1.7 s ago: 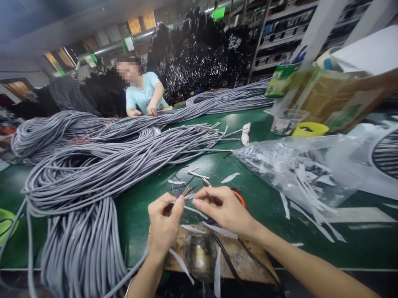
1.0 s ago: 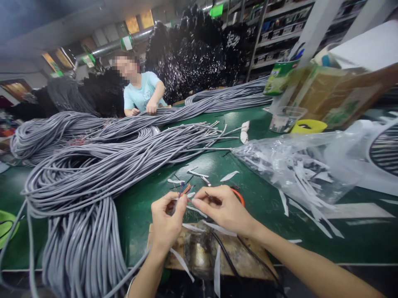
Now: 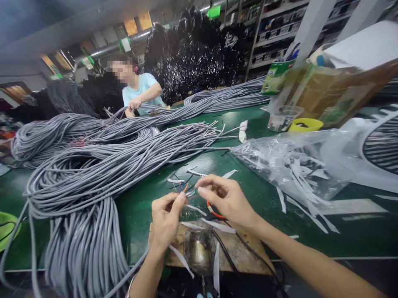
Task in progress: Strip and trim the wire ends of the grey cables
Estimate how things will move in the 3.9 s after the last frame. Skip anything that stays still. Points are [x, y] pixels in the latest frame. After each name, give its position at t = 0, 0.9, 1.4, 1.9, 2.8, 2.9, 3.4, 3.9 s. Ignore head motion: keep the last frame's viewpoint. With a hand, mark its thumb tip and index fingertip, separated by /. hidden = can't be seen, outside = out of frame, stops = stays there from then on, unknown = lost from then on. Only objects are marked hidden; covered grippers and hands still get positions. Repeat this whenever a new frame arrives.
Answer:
orange-handled scissors: [216, 211] [216, 211] [216, 211] [216, 211] [217, 194] [218, 188] [200, 190] [203, 202]
left hand: [184, 193]/[187, 209] [176, 188]/[185, 201] [192, 201]/[192, 198] [188, 203]/[189, 200] [186, 199]/[184, 196] [185, 198]/[182, 196] [183, 196]/[181, 191] [177, 198]/[177, 203]
right hand: [199, 188]/[198, 192] [187, 200]/[190, 201] [201, 186]/[202, 187] [228, 192]/[224, 191] [229, 196]/[223, 192] [223, 189]/[220, 187] [184, 193]/[198, 187] [194, 191]/[204, 196]

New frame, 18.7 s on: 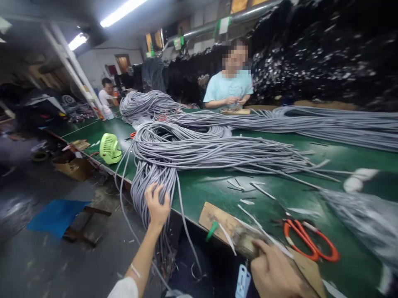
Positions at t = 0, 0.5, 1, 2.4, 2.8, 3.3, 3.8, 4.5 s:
grey cable: hidden [201, 167] [204, 184] hidden [238, 179] [278, 181] [274, 181] [296, 189]
left hand: [165, 193]/[162, 186] [185, 168]/[182, 168] [178, 184]/[174, 186] outside [241, 192]/[240, 179] [280, 185]/[284, 183] [284, 182]/[283, 184] [293, 192]/[300, 195]
right hand: [270, 249]/[253, 242] [273, 251]/[255, 239] [260, 222]/[242, 207] unknown

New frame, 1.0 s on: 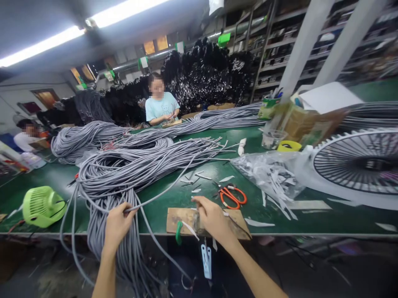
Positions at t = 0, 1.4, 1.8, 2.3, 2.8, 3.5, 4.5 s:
grey cable: [159, 196] hidden [181, 180] [203, 169] [201, 170] [211, 170] [205, 168]
left hand: [135, 208]/[132, 213] [229, 289]/[233, 253] [184, 189]/[181, 178] [205, 171]/[207, 168] [205, 168]/[206, 169] [211, 173]/[215, 173] [206, 168]/[207, 165]

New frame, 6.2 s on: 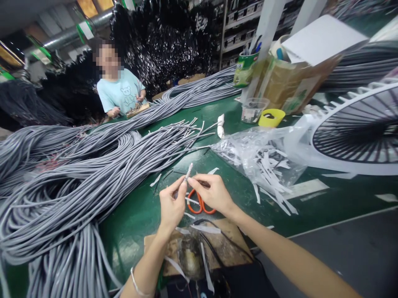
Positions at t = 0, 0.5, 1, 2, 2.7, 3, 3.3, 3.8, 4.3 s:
left hand: [185, 182]/[188, 176] [179, 180]/[182, 176] [180, 182]/[183, 175] [181, 181]/[186, 177] [179, 179]/[185, 180] [182, 181]/[188, 182] [182, 183]/[186, 180] [177, 180]/[181, 192] [181, 183]/[186, 192]

